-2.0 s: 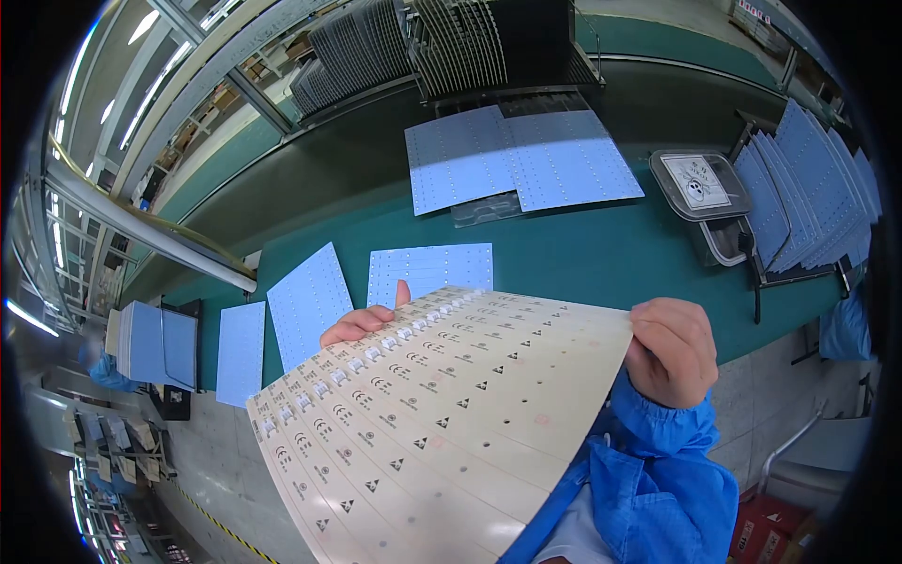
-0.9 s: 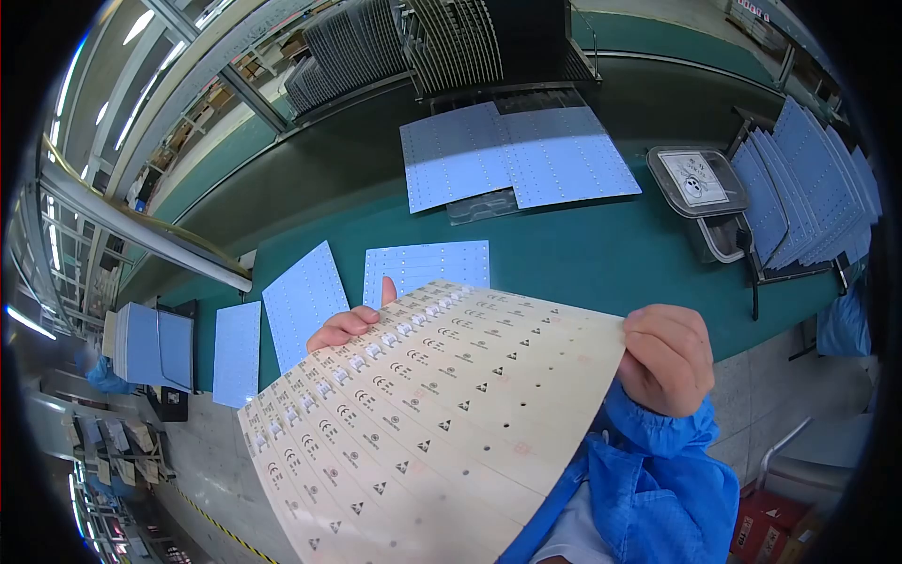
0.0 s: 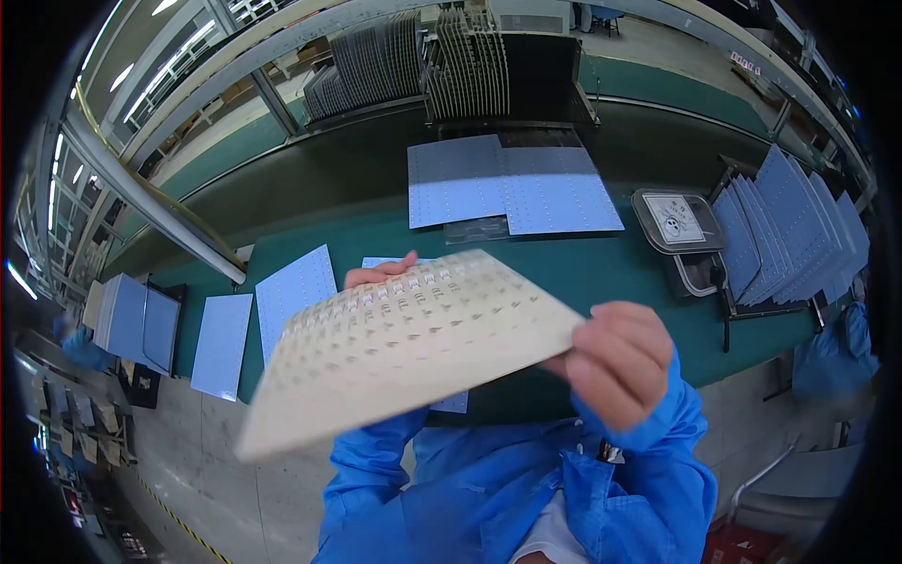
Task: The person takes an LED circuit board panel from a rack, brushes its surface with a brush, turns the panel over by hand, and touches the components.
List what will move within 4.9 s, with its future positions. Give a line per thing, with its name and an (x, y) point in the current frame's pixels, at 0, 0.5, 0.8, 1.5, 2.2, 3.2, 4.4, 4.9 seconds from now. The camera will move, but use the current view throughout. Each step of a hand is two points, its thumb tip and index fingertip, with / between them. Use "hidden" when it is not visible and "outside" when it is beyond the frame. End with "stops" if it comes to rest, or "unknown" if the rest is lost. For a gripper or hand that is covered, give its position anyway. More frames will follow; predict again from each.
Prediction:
LED circuit board panel: (411, 331) (341, 357) (334, 346) (333, 340) (398, 354) (462, 307) (461, 292) (463, 287)
left hand: (390, 297)/(388, 282) (387, 308)/(403, 316) (400, 312)/(418, 311) (403, 319)/(431, 317) (305, 297)/(327, 258) (367, 334)/(390, 304) (372, 335)/(385, 289) (374, 341)/(388, 282)
right hand: (556, 370)/(573, 361) (493, 347)/(485, 330) (483, 369)/(470, 346) (489, 369)/(472, 343) (517, 364)/(485, 317) (566, 329)/(557, 278) (594, 312)/(603, 237) (451, 355)/(423, 280)

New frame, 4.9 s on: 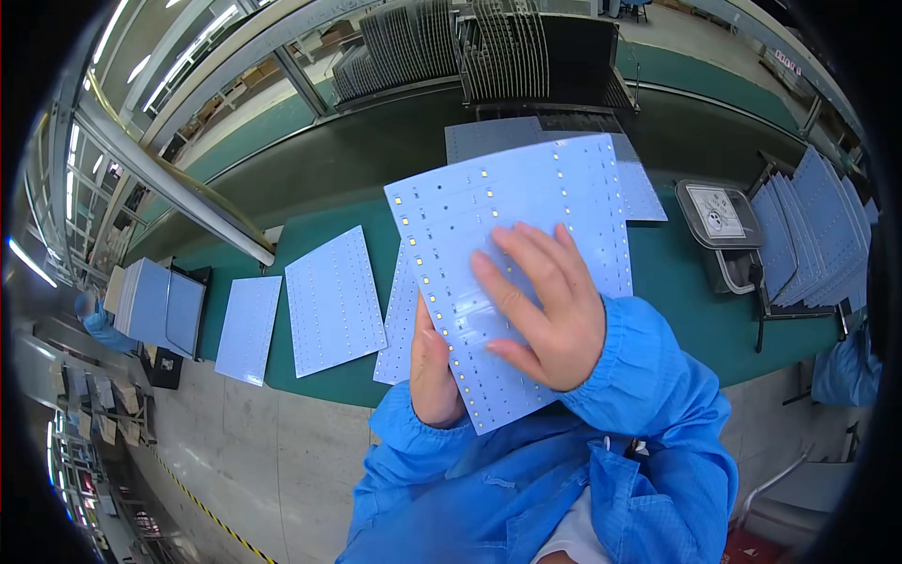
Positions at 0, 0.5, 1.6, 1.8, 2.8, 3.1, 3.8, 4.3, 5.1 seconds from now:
LED circuit board panel: (521, 275) (512, 268) (512, 260) (514, 259) (524, 262) (512, 257) stops
left hand: (428, 332)/(437, 267) (409, 319)/(424, 265) (420, 329)/(434, 262) (420, 328)/(431, 264) (428, 329)/(438, 270) (427, 335)/(432, 273) (413, 340)/(416, 279) (414, 339)/(418, 277) (401, 276)/(424, 240)
right hand: (503, 346)/(482, 266) (540, 359)/(529, 335) (509, 342)/(493, 281) (519, 344)/(504, 284) (534, 335)/(524, 297) (520, 336)/(501, 286) (557, 356)/(569, 363) (535, 324)/(510, 301) (622, 392)/(638, 385)

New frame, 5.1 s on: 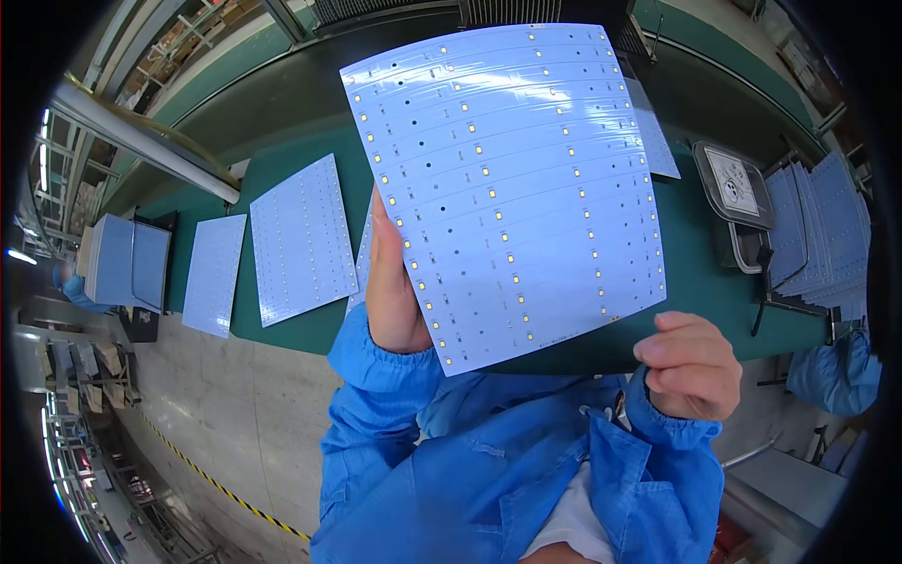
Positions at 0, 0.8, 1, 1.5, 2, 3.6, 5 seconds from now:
right hand: (641, 382)/(659, 375) (553, 318)/(553, 286) (575, 350)/(574, 335) (555, 332)/(531, 319) (553, 336)/(534, 322) (579, 355)/(555, 347) (563, 358)/(557, 349)

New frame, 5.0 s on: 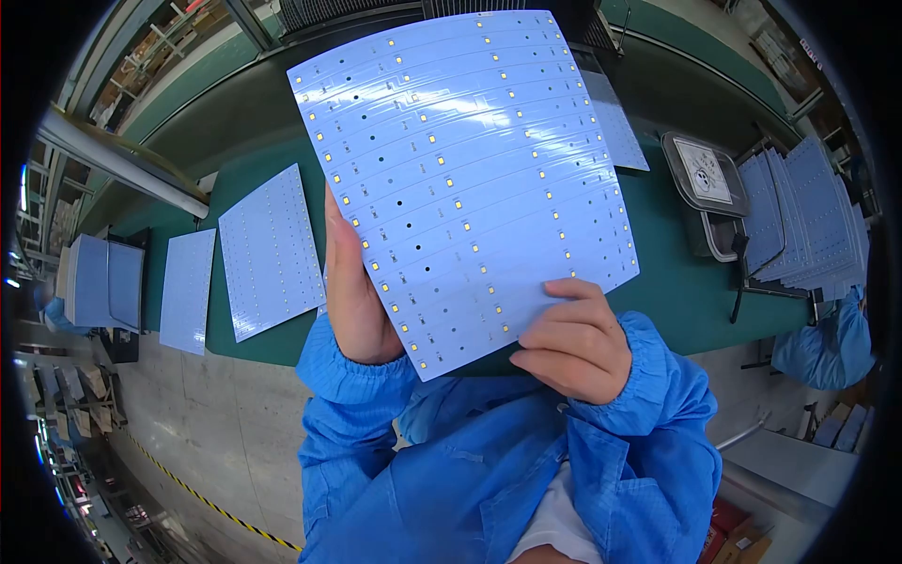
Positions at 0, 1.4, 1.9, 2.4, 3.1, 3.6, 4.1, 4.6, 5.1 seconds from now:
LED circuit board panel: (474, 190) (501, 204) (499, 200) (514, 210) (486, 213) (471, 214) stops
left hand: (326, 218)/(350, 166) (337, 240)/(358, 189) (354, 260)/(370, 189) (371, 267)/(390, 201) unknown
right hand: (531, 361)/(523, 353) (719, 310)/(704, 300) (529, 352)/(523, 286) (571, 327)/(578, 277) (702, 306)/(701, 312) (726, 289)/(725, 288) (594, 314)/(605, 217) (575, 300)/(583, 222) (573, 295)/(577, 227)

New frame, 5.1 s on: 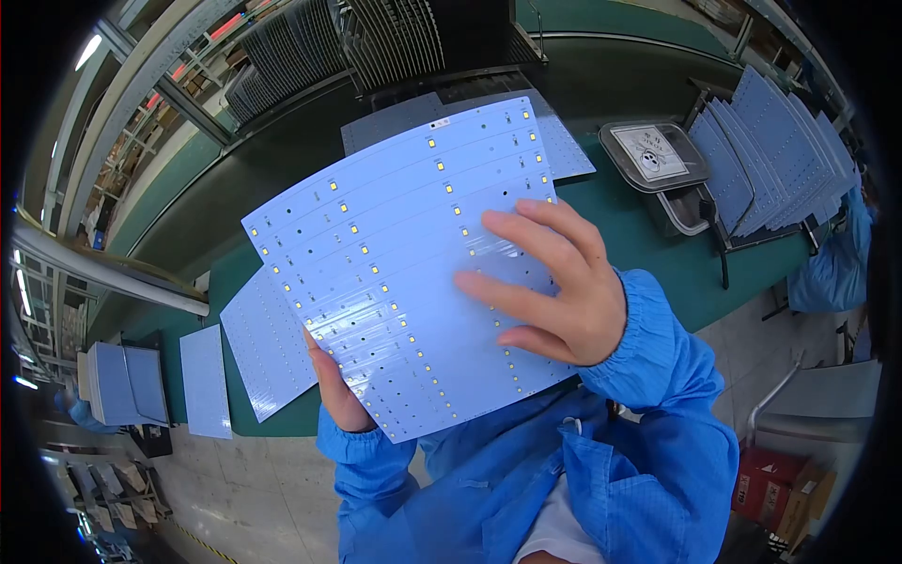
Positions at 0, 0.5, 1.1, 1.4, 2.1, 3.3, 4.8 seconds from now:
LED circuit board panel: (423, 275) (402, 266) (398, 261) (396, 259) (393, 266) (477, 262) (440, 241)
left hand: (305, 351)/(312, 301) (287, 343)/(297, 295) unknown
right hand: (512, 330)/(488, 273) (550, 341)/(537, 312) (543, 331)/(523, 295) (623, 311)/(633, 302) (667, 304)/(662, 292) (672, 184)/(650, 165) (468, 418)/(441, 408)

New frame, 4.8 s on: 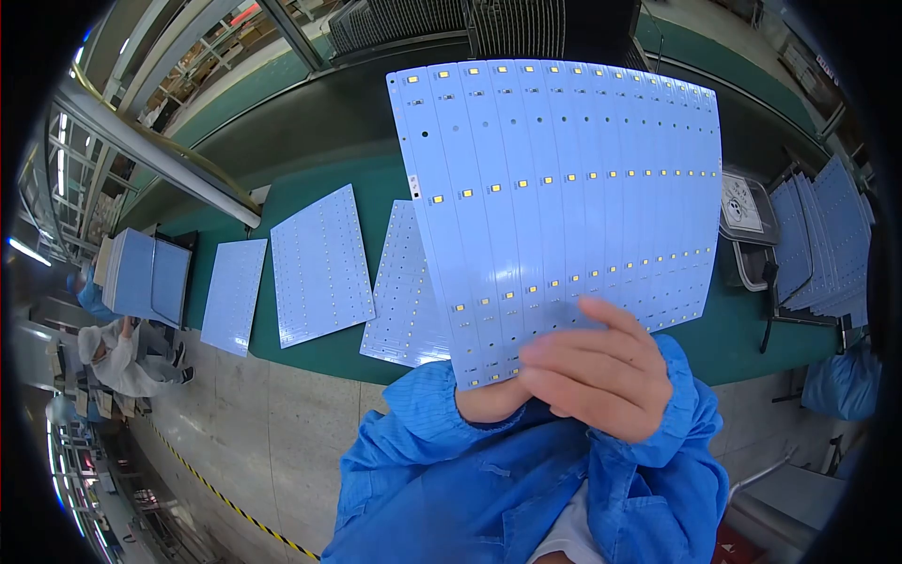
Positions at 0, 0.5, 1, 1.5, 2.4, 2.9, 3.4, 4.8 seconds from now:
LED circuit board panel: (564, 214) (567, 217) (577, 215) (583, 219) (580, 219) (572, 222) (564, 226) (577, 224)
left hand: (553, 371)/(559, 305) (564, 363)/(567, 298) (555, 350)/(564, 303) (552, 359)/(561, 315) (537, 364)/(540, 309) unknown
right hand: (553, 395)/(537, 377) (541, 345)/(517, 322) (572, 394)/(571, 392) (586, 408)/(596, 402) (623, 445)/(622, 376) (640, 396)/(650, 388) (601, 369)/(608, 321) (722, 406)/(730, 389)

